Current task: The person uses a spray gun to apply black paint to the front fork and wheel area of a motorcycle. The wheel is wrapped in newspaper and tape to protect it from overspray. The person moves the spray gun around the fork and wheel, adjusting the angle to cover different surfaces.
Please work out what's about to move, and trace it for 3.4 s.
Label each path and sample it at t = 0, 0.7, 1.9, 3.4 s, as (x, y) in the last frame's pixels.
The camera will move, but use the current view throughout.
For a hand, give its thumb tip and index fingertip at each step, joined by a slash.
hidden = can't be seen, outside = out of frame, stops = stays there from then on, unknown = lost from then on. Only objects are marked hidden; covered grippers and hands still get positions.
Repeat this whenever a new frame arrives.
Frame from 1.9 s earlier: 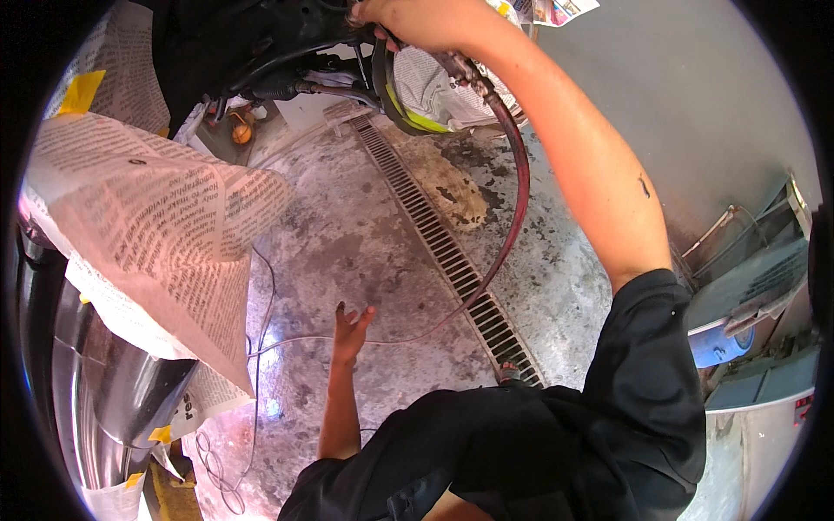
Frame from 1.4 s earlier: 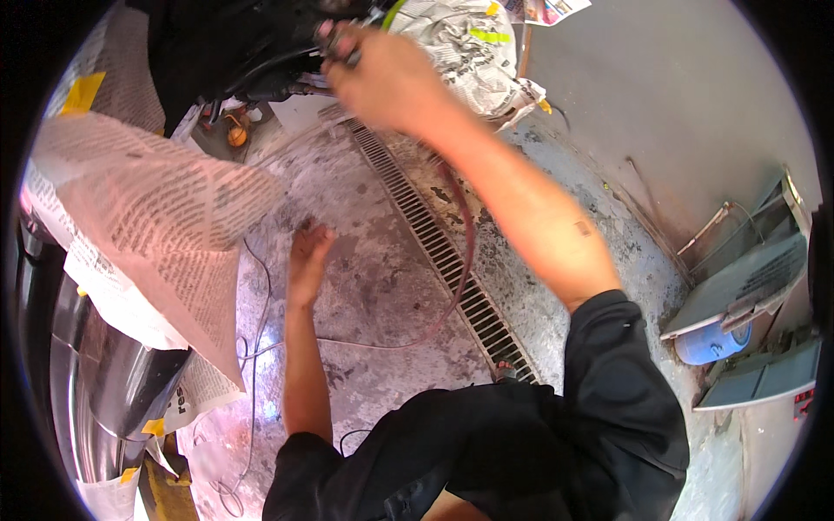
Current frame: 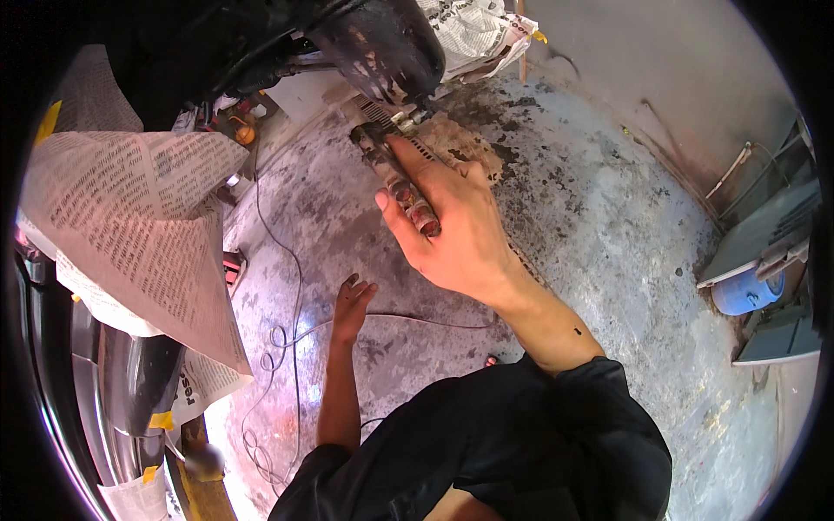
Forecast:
paint spray gun with black cup: (388, 150) (403, 71) (347, 62) outside
red air hose: (456, 326) (505, 285) (499, 251) (581, 44)
right hand: (387, 202)/(399, 141) (389, 109)/(399, 66) (344, 92)/(345, 66) unknown

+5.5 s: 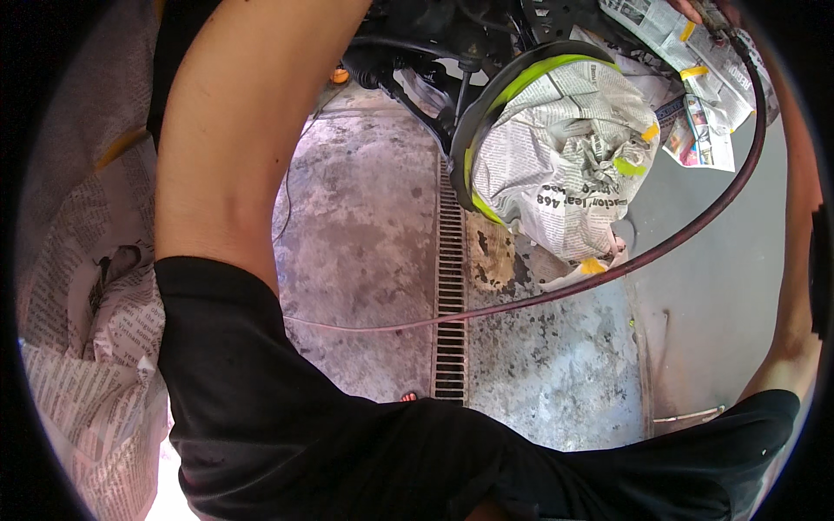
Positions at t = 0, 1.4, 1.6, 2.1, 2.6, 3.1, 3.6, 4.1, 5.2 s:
paint spray gun with black cup: (710, 13) (605, 68) (512, 118) (414, 223) (390, 226) (394, 220) (618, 165) (746, 266) (676, 168)
red air hose: (619, 270) (513, 422) (422, 433) (364, 463) (352, 479) (354, 481) (405, 462) (435, 479) (510, 474)
large newspaper masking sheet: (91, 378) (91, 378) (92, 377) (132, 290) (141, 288) (142, 279) (141, 271) (141, 263) (100, 238)
right hand: outside (564, 70)/(558, 53) (467, 162)/(510, 119) (370, 262)/(436, 212) (352, 266)/(424, 213) (349, 260)/(436, 199) outside/(580, 7) unknown

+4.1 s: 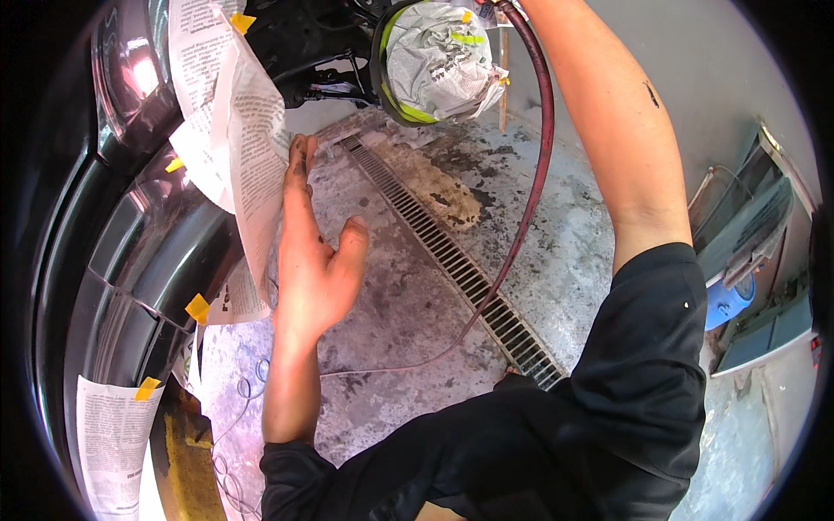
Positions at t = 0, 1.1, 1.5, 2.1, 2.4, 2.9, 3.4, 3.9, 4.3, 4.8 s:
paint spray gun with black cup: (502, 7) (450, 8) (418, 39) (431, 47) (419, 54) (370, 61) (359, 97) (361, 92) (379, 79) (385, 80)
red air hose: (511, 254) (541, 195) (512, 226) (512, 217) (507, 224) (485, 231) (484, 234) (487, 221) (490, 214) (493, 212)
large newspaper masking sheet: (253, 150) (196, 183) (197, 177) (196, 177) (197, 182) (192, 187) (189, 192) (183, 191) (186, 190) (190, 183)
left hand: (346, 224)/(297, 140) (340, 229)/(267, 165) (335, 242)/(270, 161) (335, 243)/(270, 164) (335, 245)/(269, 166) (334, 251)/(267, 172) (333, 252)/(264, 171) (336, 251)/(260, 175) (339, 248)/(257, 177) (342, 240)/(257, 178)
right hand: outside (437, 28)/(442, 27) (410, 57)/(404, 50) (421, 64)/(419, 41) (410, 71)/(410, 48) (361, 79)/(359, 52) (354, 117)/(353, 87) (360, 111)/(353, 84) (372, 96)/(371, 70) (378, 98)/(373, 71)

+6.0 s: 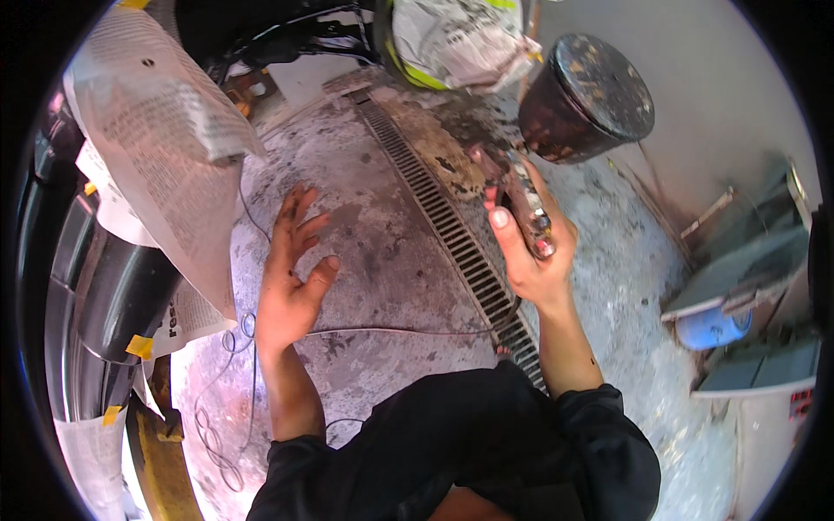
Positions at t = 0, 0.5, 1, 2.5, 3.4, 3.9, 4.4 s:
paint spray gun with black cup: (524, 189) (502, 262) (498, 251) (543, 224) (591, 211) (585, 170) (560, 180)
red air hose: (456, 332) (440, 365) (454, 356) (530, 293) (580, 252) (586, 248) (579, 247)
left hand: (335, 264)/(299, 192) (327, 315)/(315, 275) (338, 327)/(331, 291) (367, 351)/(358, 320) (418, 72)/(429, 59) (429, 73)/(434, 59) (436, 75)/(438, 60)
right hand: (490, 211)/(511, 162) (471, 279)/(503, 240) (472, 268)/(502, 228) (531, 238)/(548, 212) (586, 222)/(588, 199) (578, 178)/(578, 156) (559, 202)/(556, 173)

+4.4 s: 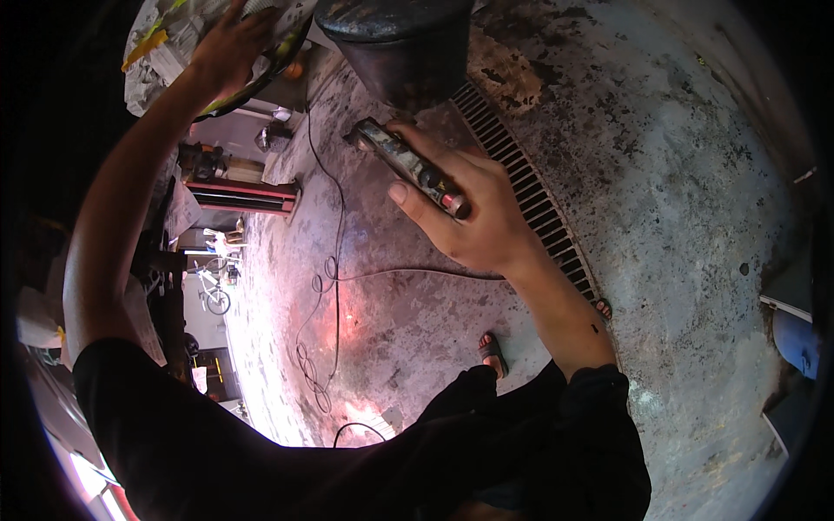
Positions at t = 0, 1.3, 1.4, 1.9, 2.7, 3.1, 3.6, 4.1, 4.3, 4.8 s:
paint spray gun with black cup: (404, 146) (368, 108) (375, 90) (423, 28) (337, 33) (334, 58) (348, 38) (384, 18) outside outside
red air hose: (456, 274) (450, 289) (474, 270) (524, 211) (457, 221) (442, 219) (438, 215) (464, 162) (474, 126) (517, 50)
left hand: (260, 64)/(270, 36) (250, 68)/(273, 35) (242, 69)/(267, 38) (238, 72)/(265, 45) (249, 78)/(271, 41) (248, 71)/(270, 41) (250, 68)/(273, 39) (255, 73)/(278, 39) (285, 74)/(302, 37) (294, 18)/outside
right hand: (396, 197)/(398, 131) (349, 145)/(357, 93) (363, 129)/(370, 78) (412, 52)/(419, 14) (329, 56)/(336, 26) (324, 79)/(333, 46) (334, 59)/(349, 23) (365, 43)/(377, 8) (387, 16)/outside outside

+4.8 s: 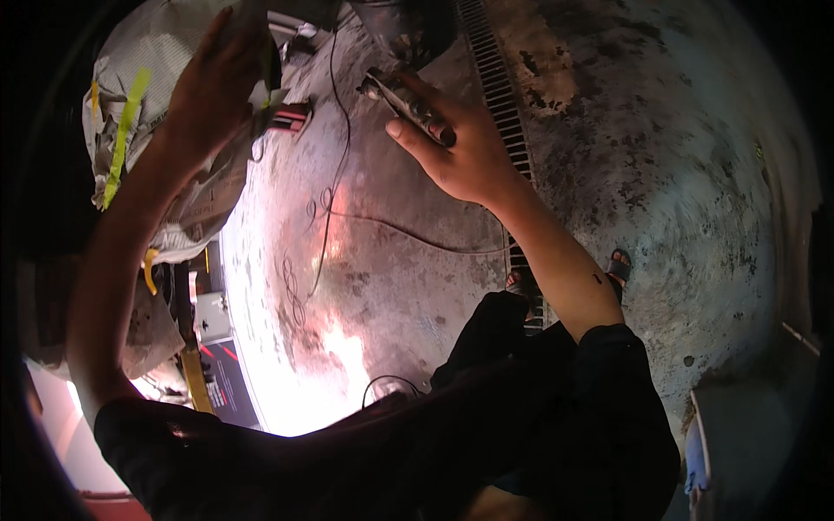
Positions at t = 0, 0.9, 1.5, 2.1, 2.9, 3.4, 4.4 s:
paint spray gun with black cup: (404, 99) (381, 95) (336, 120) (394, 114) hidden hidden hidden
red air hose: (456, 250) (434, 252) (410, 247) (368, 253) (208, 375) (385, 222) (312, 300)
left hand: (255, 102)/(269, 52) (243, 129)/(270, 88) (235, 156)/(261, 96) (273, 167)/(271, 138) (434, 242)/(413, 174) (459, 249)/(457, 248) (387, 274)/(390, 271)
right hand: (383, 132)/(393, 73) (360, 129)/(378, 72) (325, 149)/(332, 100) (382, 161)/(380, 95) unknown

